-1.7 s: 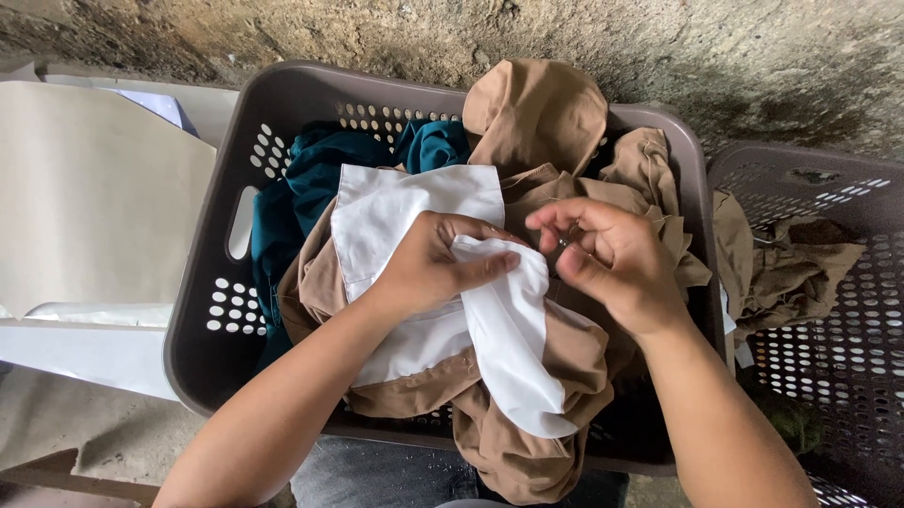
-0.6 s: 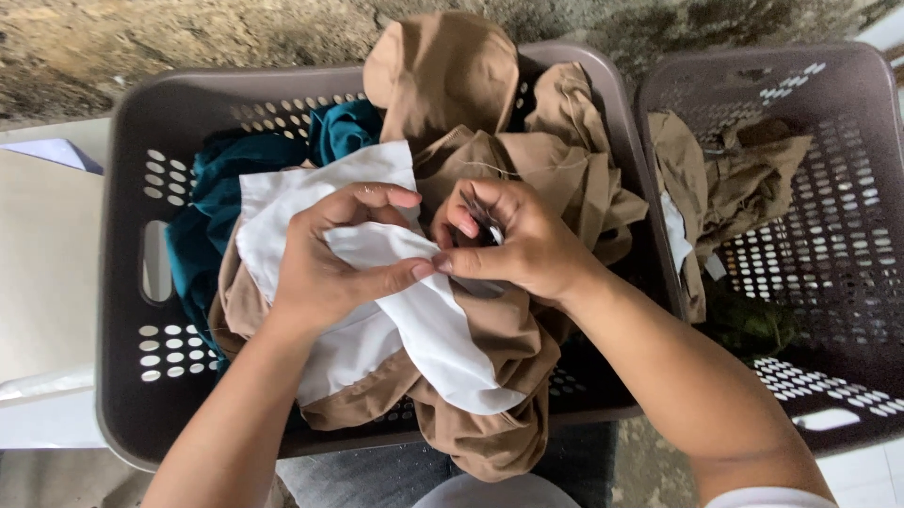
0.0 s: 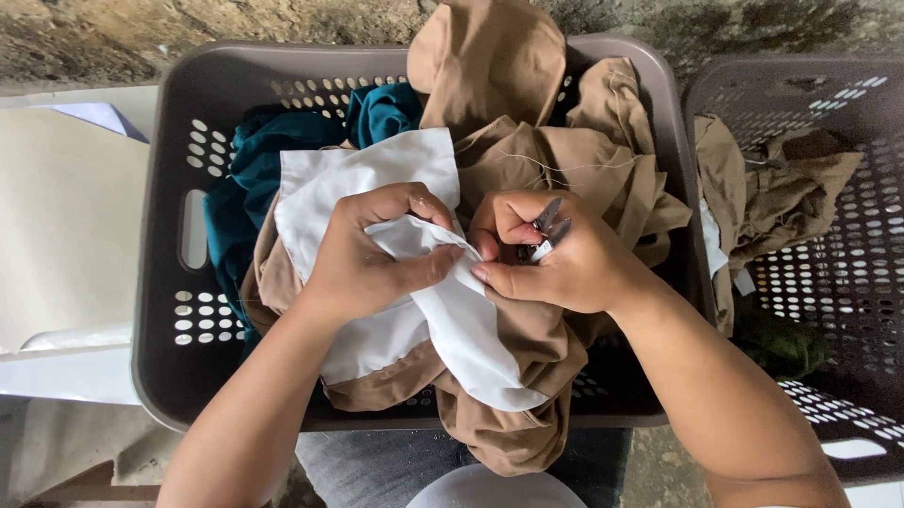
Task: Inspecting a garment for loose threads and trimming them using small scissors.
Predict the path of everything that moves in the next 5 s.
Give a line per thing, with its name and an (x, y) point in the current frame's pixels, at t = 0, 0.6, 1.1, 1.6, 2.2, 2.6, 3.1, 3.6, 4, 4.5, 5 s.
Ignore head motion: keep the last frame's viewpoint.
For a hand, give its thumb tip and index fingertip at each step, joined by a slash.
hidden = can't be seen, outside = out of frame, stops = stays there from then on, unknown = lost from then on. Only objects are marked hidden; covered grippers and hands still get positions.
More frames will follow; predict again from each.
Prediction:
small thread snips: (541, 237) (575, 228) (567, 253) (573, 231) (575, 260) (562, 235) (568, 236) (577, 217) (567, 233) (562, 241) (552, 203)
tan garment with white pocket linings: (442, 313) (441, 312) (425, 319) (427, 312) (430, 308) (434, 306) (440, 305) (442, 307) (444, 309) (441, 311) (427, 299)
left hand: (457, 249)/(453, 227) (465, 256)/(462, 206) (460, 276)/(473, 242) (481, 270)/(478, 257) (478, 234)/(474, 227) (486, 241)/(476, 233) (467, 222)/(466, 224) (489, 250)/(467, 227) (479, 243)/(478, 239) (505, 256)/(486, 242) (461, 217)/(457, 217)
right hand: (474, 273)/(540, 252) (477, 250)/(571, 246) (481, 242)/(553, 265) (487, 217)/(566, 247) (488, 289)/(577, 284) (478, 291)/(561, 257) (479, 272)/(559, 257) (484, 247)/(571, 259) (498, 225)/(565, 251) (492, 222)/(558, 260) (579, 167)/(533, 197)

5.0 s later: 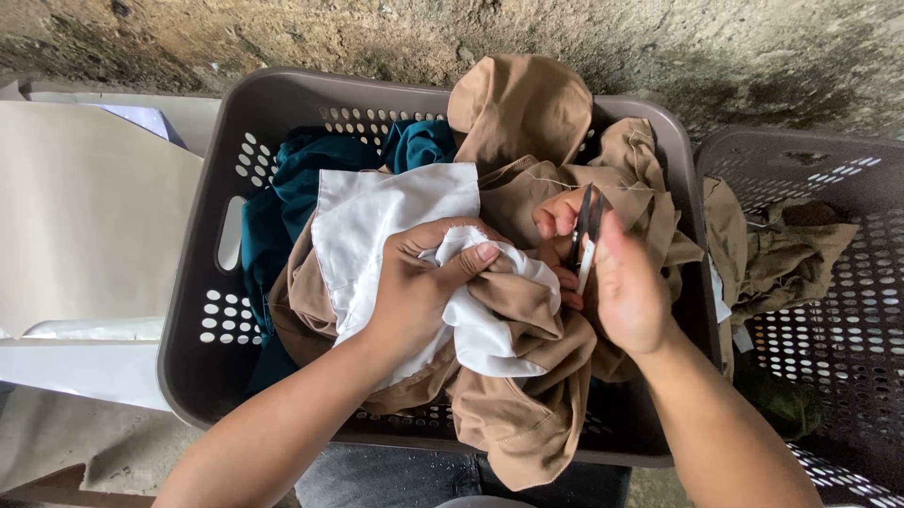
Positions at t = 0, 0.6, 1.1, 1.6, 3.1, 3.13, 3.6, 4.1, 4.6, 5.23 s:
small thread snips: (588, 237) (511, 258) (508, 257) (508, 257) (530, 257) stops
left hand: (505, 242)/(499, 241) (466, 231)/(465, 230) (481, 239)/(477, 237) (482, 242)/(481, 241) (505, 259)/(504, 249) (505, 260)/(503, 250) (506, 258)/(505, 248) (512, 266)/(512, 257) stops
right hand: (617, 207)/(569, 231) (494, 265)/(501, 239) (496, 263)/(507, 246) (499, 262)/(512, 251) (525, 260)/(525, 251) (525, 259)/(525, 251) (529, 258)/(531, 246) (528, 264)/(529, 257) (524, 265)/(534, 263) (527, 260)/(537, 255)

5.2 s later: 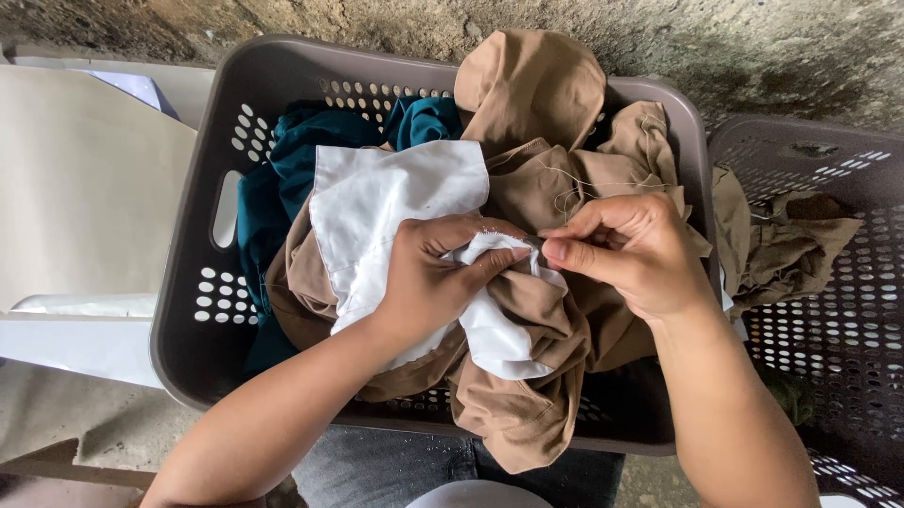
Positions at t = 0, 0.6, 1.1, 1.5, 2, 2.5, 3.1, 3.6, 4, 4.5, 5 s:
tan garment with white pocket linings: (472, 310) (474, 310) (475, 311) (474, 314) (475, 314) (474, 315) (474, 317) (477, 316) (481, 332) (477, 316) (476, 317)
left hand: (524, 247)/(524, 239) (528, 248)/(524, 236) (532, 248)/(529, 236) (530, 250)/(526, 239) (527, 255)/(528, 241) (530, 260)/(527, 248) (532, 266)/(529, 255) (528, 269)/(530, 258) (533, 292)/(530, 261) (531, 255)/(522, 247) (531, 256)/(523, 248)
right hand: (539, 244)/(549, 239) (536, 247)/(544, 242) (536, 241)/(548, 245) (536, 242)/(546, 243) (531, 243)/(544, 247) (532, 246)/(545, 250) (532, 246)/(547, 252) (532, 255)/(547, 263) (538, 249)/(555, 260) (544, 244)/(559, 252) (538, 246)/(552, 260)

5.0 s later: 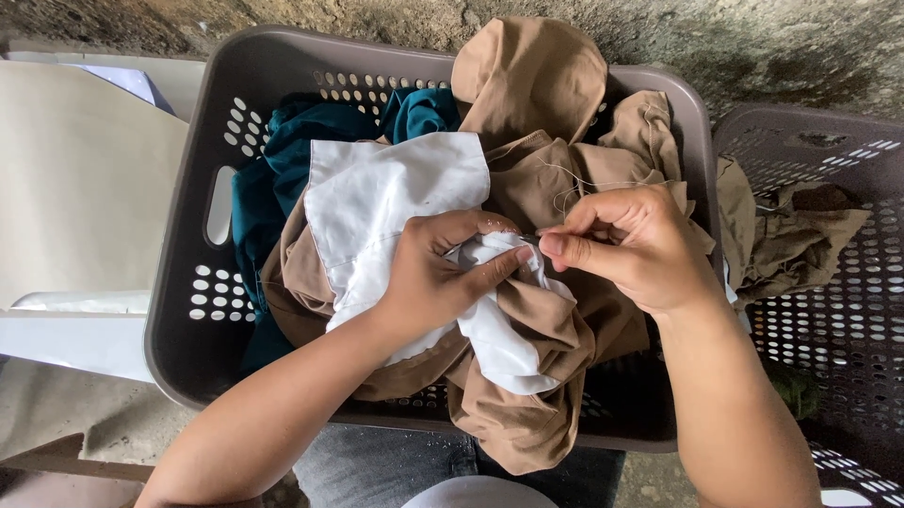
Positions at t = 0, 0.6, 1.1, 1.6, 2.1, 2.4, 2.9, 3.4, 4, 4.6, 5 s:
left hand: (529, 253)/(520, 245) (527, 255)/(520, 246) (528, 260)/(493, 226) stops

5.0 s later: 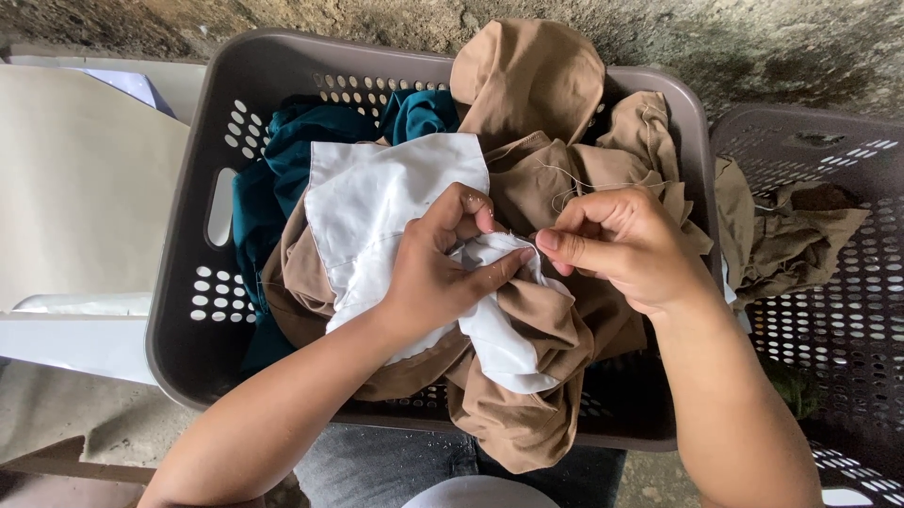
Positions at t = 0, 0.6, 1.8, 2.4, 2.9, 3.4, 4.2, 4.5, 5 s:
small thread snips: (533, 237) (541, 230) (606, 229) (547, 217) (539, 222) (531, 226) stops
left hand: (523, 254)/(490, 230) (524, 255)/(488, 229) (521, 241)/(505, 220) (505, 221)/(494, 198) (495, 208)/(487, 193) (506, 224)/(488, 206) (507, 228)/(490, 201) (510, 229)/(493, 202) (510, 233)/(498, 203)
right hand: (532, 240)/(550, 257) (541, 230)/(556, 247) (535, 235)/(546, 225) (551, 215)/(541, 222) (545, 219)/(539, 231) (533, 224)/(541, 247) stops

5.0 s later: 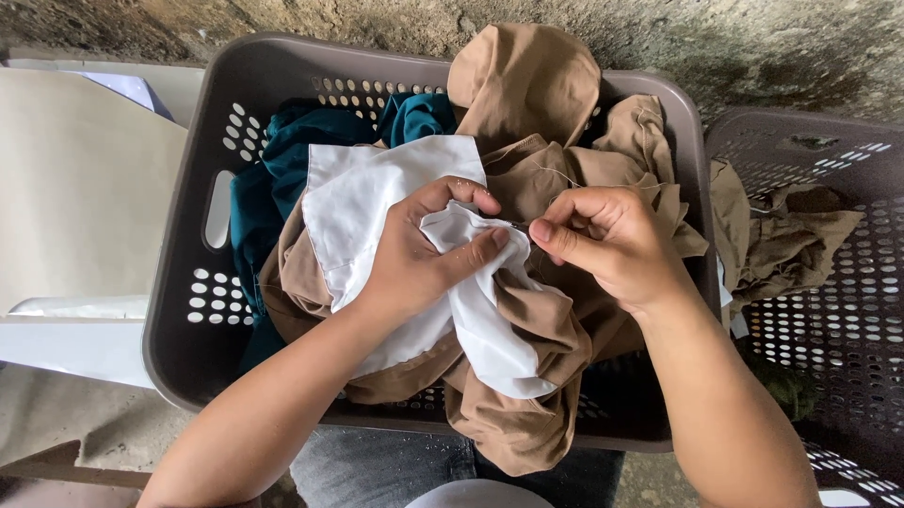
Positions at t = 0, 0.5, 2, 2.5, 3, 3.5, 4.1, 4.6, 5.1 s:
left hand: (506, 235)/(494, 205) (509, 237)/(499, 200) (516, 239)/(508, 197) (510, 239)/(503, 198) (510, 239)/(503, 198) (507, 240)/(499, 199) (511, 234)/(505, 228) stops

